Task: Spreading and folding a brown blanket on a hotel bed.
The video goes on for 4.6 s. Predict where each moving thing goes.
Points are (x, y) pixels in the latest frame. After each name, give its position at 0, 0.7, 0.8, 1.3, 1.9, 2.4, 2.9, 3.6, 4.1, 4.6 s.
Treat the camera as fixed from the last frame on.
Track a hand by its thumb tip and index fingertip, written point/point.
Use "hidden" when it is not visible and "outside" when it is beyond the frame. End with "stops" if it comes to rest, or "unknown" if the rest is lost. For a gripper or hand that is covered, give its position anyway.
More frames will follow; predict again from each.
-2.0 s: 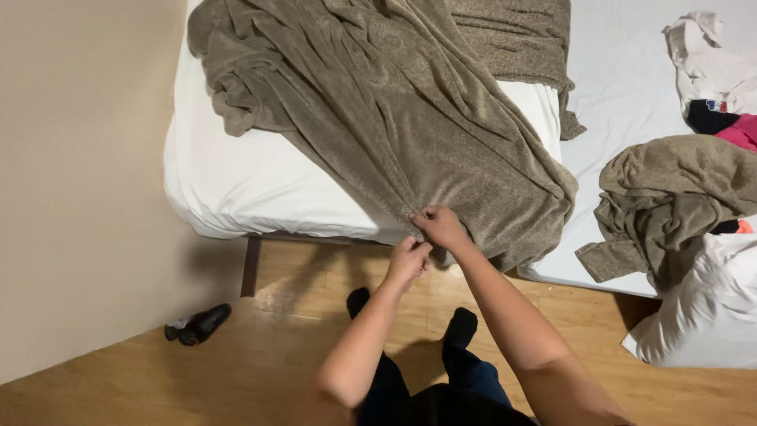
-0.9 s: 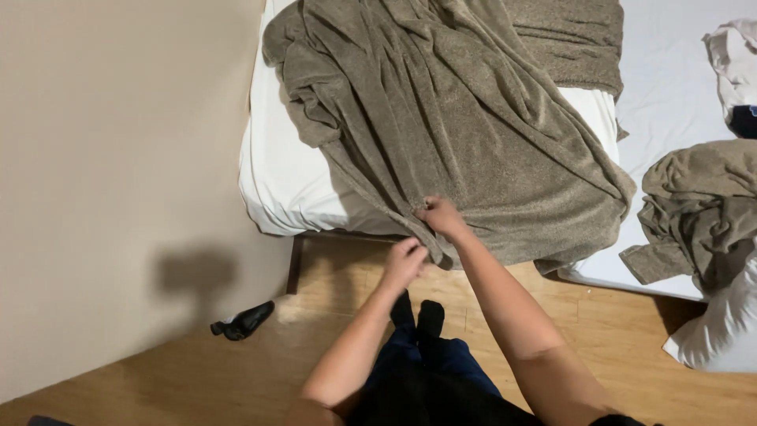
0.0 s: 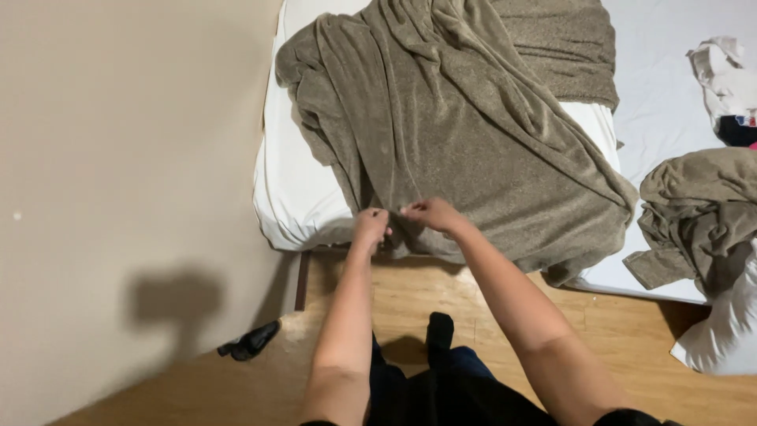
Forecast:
large brown fleece blanket: (455, 121) (467, 114) (469, 114) (479, 116) (470, 113) (477, 117) (467, 112) (460, 93) (470, 111) (456, 88)
left hand: (385, 214)/(387, 215) (394, 180)/(379, 188) (388, 178)/(371, 182) (387, 191)/(386, 188) (382, 190)/(379, 183) (377, 221)/(377, 217) (343, 183)/(342, 183) (296, 187)/(296, 190) (311, 166)/(307, 174) (265, 135)/(261, 139)
right hand: (399, 214)/(408, 212) (399, 225)/(406, 224) (410, 215)/(415, 212) (412, 175)/(420, 178) (417, 163)/(426, 167) (376, 201)/(389, 203) (344, 221)/(348, 220) (311, 171)/(326, 173) (323, 190)/(342, 189) (321, 167)/(329, 168)

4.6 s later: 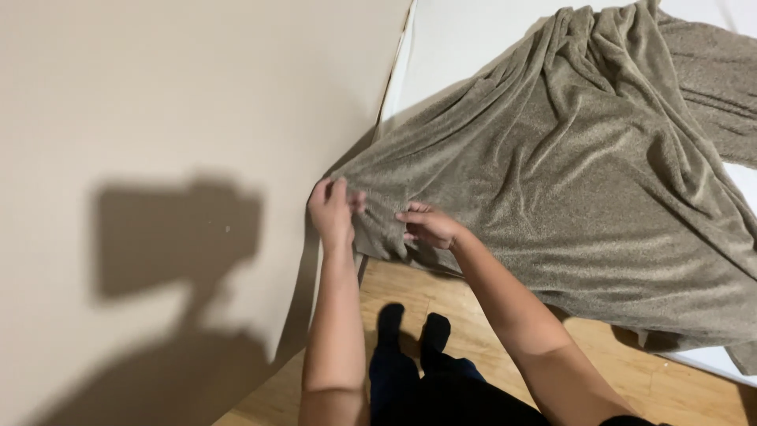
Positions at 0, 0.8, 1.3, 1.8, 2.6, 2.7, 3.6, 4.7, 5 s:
large brown fleece blanket: (574, 160) (587, 147) (584, 144) (592, 151) (599, 154) (598, 154) (599, 135) (582, 129) (568, 143)
left hand: (344, 179)/(337, 178) (387, 151)/(386, 157) (393, 154)/(386, 159) (401, 154)/(395, 159) (418, 165)/(414, 163) (417, 164)/(413, 162) (400, 135)/(386, 133) (406, 138)/(401, 134) (442, 171)/(436, 167)
right hand: (395, 215)/(403, 216) (390, 233)/(402, 225) (383, 226)/(393, 227) (390, 230)/(392, 229) (413, 213)/(416, 216) (393, 212)/(394, 209) (386, 237)/(379, 232) (490, 176)/(494, 190) (467, 180)/(463, 186)

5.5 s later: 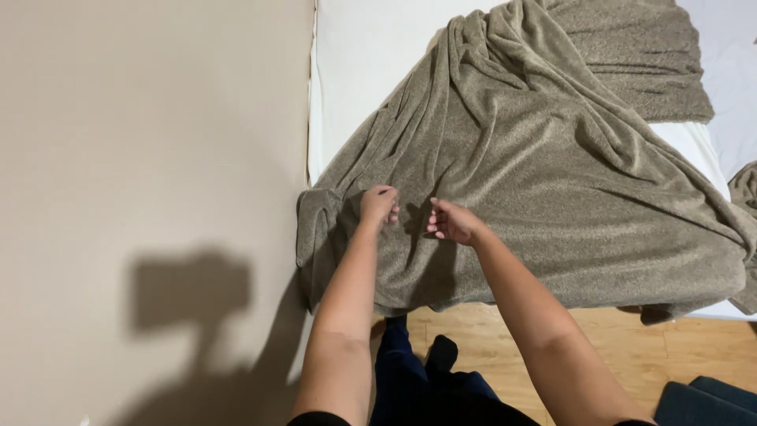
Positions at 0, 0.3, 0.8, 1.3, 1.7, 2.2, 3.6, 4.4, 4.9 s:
large brown fleece blanket: (518, 160) (518, 160) (536, 170) (521, 163) (522, 178) (518, 175) (511, 178) (510, 176) (489, 234)
left hand: (396, 194)/(393, 193) (376, 179)/(372, 178) (382, 183)/(383, 186) (344, 119)/(344, 120) (379, 138)/(375, 151) (383, 139)/(384, 146) (444, 169)/(437, 178) (478, 162)/(455, 158) (471, 160)/(451, 155)
right hand: (430, 200)/(432, 213) (426, 191)/(427, 201) (412, 180)/(414, 187) (405, 147)/(421, 158) (410, 150)/(420, 159) (411, 150)/(415, 167) (471, 168)/(470, 175) (507, 174)/(519, 163) (533, 165)/(531, 169)

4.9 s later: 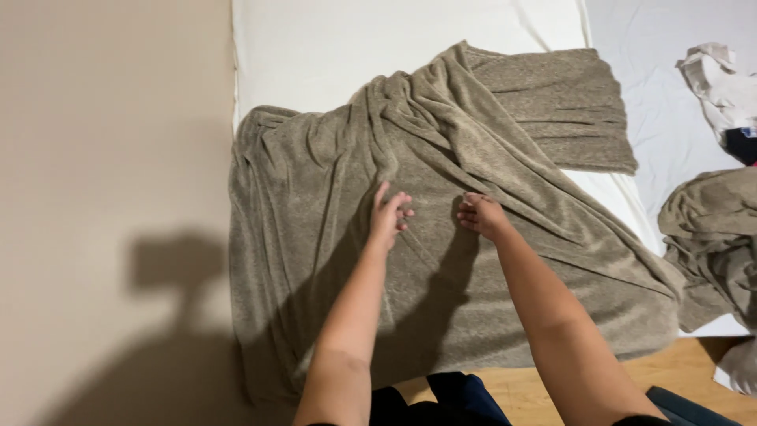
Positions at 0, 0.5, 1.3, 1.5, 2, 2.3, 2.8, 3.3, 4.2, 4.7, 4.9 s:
large brown fleece blanket: (428, 207) (428, 207) (428, 207) (428, 207) (428, 207) (428, 207) (428, 207) (428, 207) (350, 267) stops
left hand: (404, 194)/(388, 186) (453, 244)/(452, 235) (500, 279)/(499, 270) (520, 280)/(516, 271) (556, 280)/(551, 270) (573, 284)/(568, 277) (581, 262)/(570, 257) (563, 262)/(549, 258) (497, 246)/(485, 242) (487, 224)/(468, 221) (482, 217)/(468, 215)
right hand: (468, 195)/(469, 196) (493, 233)/(486, 233) (530, 288)/(523, 284) (547, 291)/(539, 285) (598, 298)/(586, 292) (602, 301)/(588, 294) (606, 278)/(591, 274) (594, 269)/(579, 269) (565, 254)/(552, 254) (559, 233)/(546, 236) (559, 228)/(546, 232)

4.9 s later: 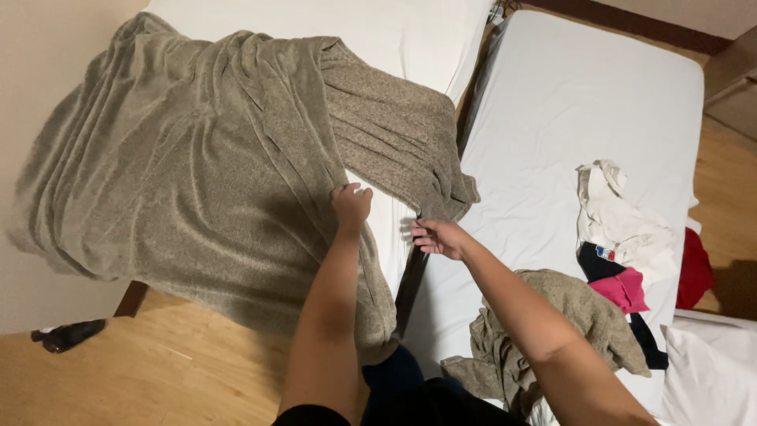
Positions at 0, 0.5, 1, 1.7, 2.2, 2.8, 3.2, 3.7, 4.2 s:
large brown fleece blanket: (231, 178) (244, 188) (272, 193) (254, 190) (263, 188) (266, 191) (269, 180) (256, 188) (250, 198)
left hand: (368, 190)/(360, 186) (372, 191)/(371, 195) (440, 213)/(442, 207) (405, 164)/(401, 163) (422, 212)/(423, 211) (413, 152)/(407, 161) (439, 154)/(438, 156) (437, 158)/(436, 155) (427, 141)/(418, 149)
right hand: (418, 220)/(411, 223) (419, 197)/(412, 201) (406, 149)/(406, 159) (414, 178)/(405, 171) (410, 144)/(409, 146) (430, 188)/(416, 172) (454, 160)/(473, 138) (449, 168)/(449, 149) (466, 34)/(479, 21)

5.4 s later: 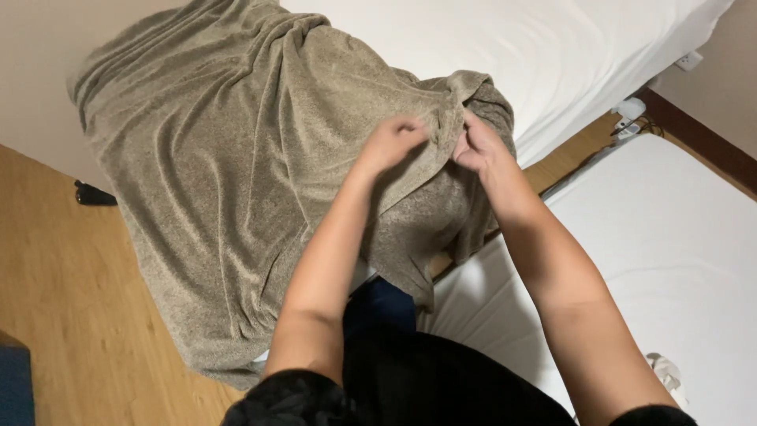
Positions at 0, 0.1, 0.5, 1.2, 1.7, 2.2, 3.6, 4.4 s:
large brown fleece blanket: (284, 166) (285, 165) (276, 168) (277, 177) (270, 177) (268, 178) (279, 139) (296, 125)
left hand: (434, 137)/(427, 131) (408, 168)/(393, 155) (379, 199)/(369, 189) (357, 230)/(347, 223) (400, 168)/(387, 151) (378, 170)/(377, 162) (445, 70)/(446, 50) (398, 125)/(388, 137)
right hand: (450, 105)/(437, 114) (457, 96)/(441, 107) (466, 79)/(452, 91) (436, 114)/(426, 120) (411, 138)/(405, 142) (428, 152)/(425, 154) (462, 103)/(488, 79) outside

